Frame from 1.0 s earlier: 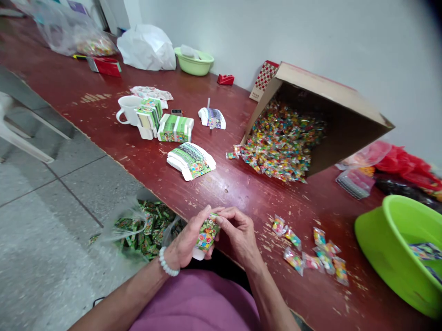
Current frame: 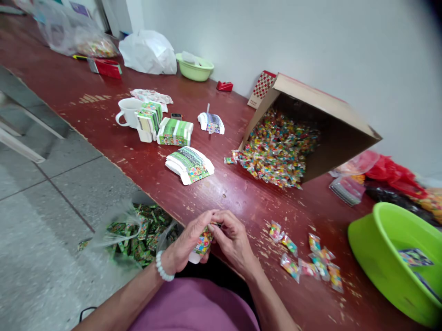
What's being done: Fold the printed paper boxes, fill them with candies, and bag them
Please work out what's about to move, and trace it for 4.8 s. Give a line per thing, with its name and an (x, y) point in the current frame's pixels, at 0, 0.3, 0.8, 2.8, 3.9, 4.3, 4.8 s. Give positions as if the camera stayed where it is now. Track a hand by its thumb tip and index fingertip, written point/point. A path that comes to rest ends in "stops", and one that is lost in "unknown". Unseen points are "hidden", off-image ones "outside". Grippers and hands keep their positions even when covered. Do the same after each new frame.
green printed paper box: (203, 242) (198, 226) (192, 206) (207, 235) (197, 235) (190, 233) hidden
clear packet of colorful candies: (230, 160) (229, 159) (235, 175) hidden hidden hidden hidden
left hand: (212, 215)/(220, 217) (207, 219)/(205, 209) (193, 202)/(183, 199) (209, 213)/(215, 211) (205, 211)/(210, 215) (195, 208)/(203, 209) (147, 212)/(148, 205)
right hand: (213, 225)/(207, 221) (226, 167)/(228, 156) (233, 172)/(231, 170) (217, 224)/(218, 214) (192, 255)/(201, 213) (188, 248)/(190, 214) (200, 176)/(211, 168)

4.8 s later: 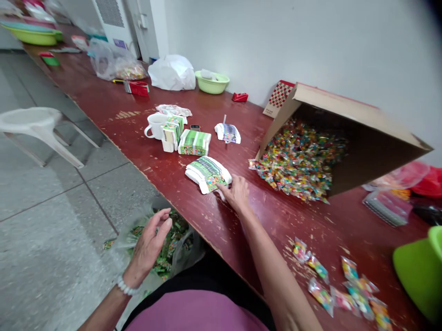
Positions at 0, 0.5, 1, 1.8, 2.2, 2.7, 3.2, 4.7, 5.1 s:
green printed paper box: (213, 176) (214, 182) (224, 250) (224, 233) (230, 242) (226, 257) (221, 253) (218, 218) (211, 232)
clear packet of colorful candies: hidden hidden hidden hidden hidden hidden hidden (260, 191) (257, 208)
left hand: (170, 219)/(170, 211) (182, 203)/(181, 190) (220, 257)/(243, 257) (240, 244)/(234, 244) (230, 238)/(224, 218) (229, 239)/(224, 233) (221, 223)/(236, 236) (224, 213)/(216, 205) (212, 232)/(212, 219)
right hand: (219, 185)/(229, 177) (228, 180)/(229, 184) (236, 219)/(235, 218) (233, 229)/(231, 232) (239, 229)/(236, 223) (233, 234)/(233, 233) unknown

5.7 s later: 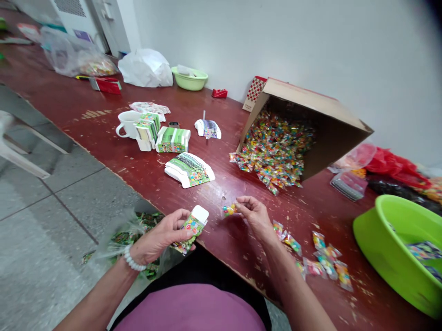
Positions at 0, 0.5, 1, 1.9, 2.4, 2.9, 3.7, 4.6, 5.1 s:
green printed paper box: (189, 231) (197, 231) (197, 228) (199, 238) (200, 248) (203, 258) (190, 251) hidden hidden
green printed paper box: (194, 170) (194, 170) (194, 170) (194, 170) (194, 170) (194, 170) (194, 170) (195, 174) (183, 236)
clear packet of colorful candies: (230, 210) (217, 224) (218, 225) hidden hidden hidden hidden hidden hidden
left hand: (197, 232)/(196, 224) (215, 229)/(205, 217) (213, 225)/(205, 216) (199, 212)/(214, 226) (203, 220)/(212, 217) (204, 223)/(225, 230) (190, 221)/(202, 226) (145, 210)/(145, 200) (180, 233)/(211, 234)
right hand: (234, 202)/(236, 202) (226, 217)/(229, 212) (228, 217)/(226, 219) (224, 220)/(222, 222) (211, 231)/(209, 224) (209, 241)/(210, 241) (188, 262)/(188, 231) (205, 177)/(213, 176) (200, 206)/(202, 207)

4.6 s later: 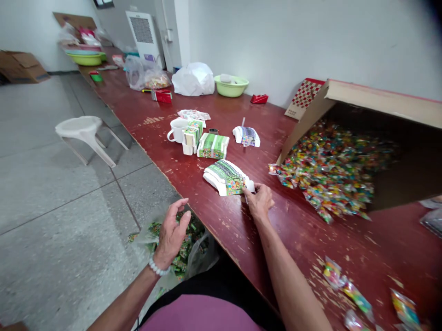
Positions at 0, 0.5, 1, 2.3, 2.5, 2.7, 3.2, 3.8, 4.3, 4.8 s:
green printed paper box: (233, 181) (233, 257) (245, 277) (246, 265) (245, 266) (248, 266) (245, 263) (246, 264) (250, 268) (203, 285)
clear packet of colorful candies: (325, 215) (325, 215) (325, 215) (325, 215) (325, 215) (325, 215) (325, 215) (325, 215) (330, 210) (303, 219)
left hand: (189, 212)/(187, 201) (231, 253)/(257, 258) (252, 292)/(262, 283) (251, 251)/(246, 241) (249, 249)/(245, 241) (251, 249)/(246, 233) (245, 232)/(254, 238) (246, 235)/(254, 233) (256, 261)/(251, 250) (201, 281)/(208, 271)
right hand: (244, 186)/(251, 185) (248, 224)/(248, 225) (261, 233)/(250, 227) (252, 241)/(253, 242) (251, 239)/(253, 242) (254, 241)/(253, 228) (254, 242)/(253, 243) (257, 245)/(253, 251) (327, 208)/(326, 206) (305, 220)/(301, 220)

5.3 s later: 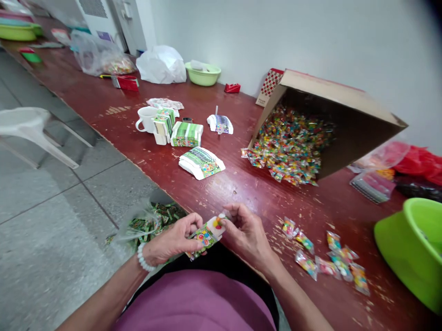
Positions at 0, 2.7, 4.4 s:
left hand: (209, 247)/(203, 234) (213, 207)/(225, 210) (170, 203)/(174, 194)
right hand: (223, 221)/(223, 210) (216, 217)/(215, 224) unknown

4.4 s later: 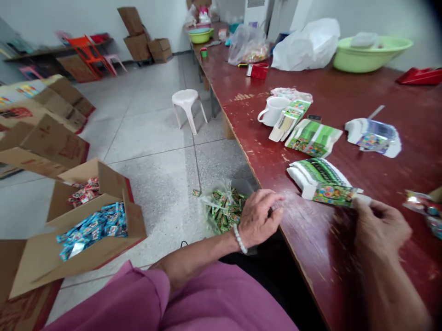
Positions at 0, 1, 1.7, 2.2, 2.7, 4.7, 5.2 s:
green printed paper box: hidden outside (409, 324) outside (385, 285) outside outside
left hand: (281, 209)/(287, 201) (362, 317)/(360, 317) (366, 305)/(333, 307) outside/(328, 314) (348, 286)/(339, 270) (348, 251)/(362, 280) (354, 260)/(357, 268)

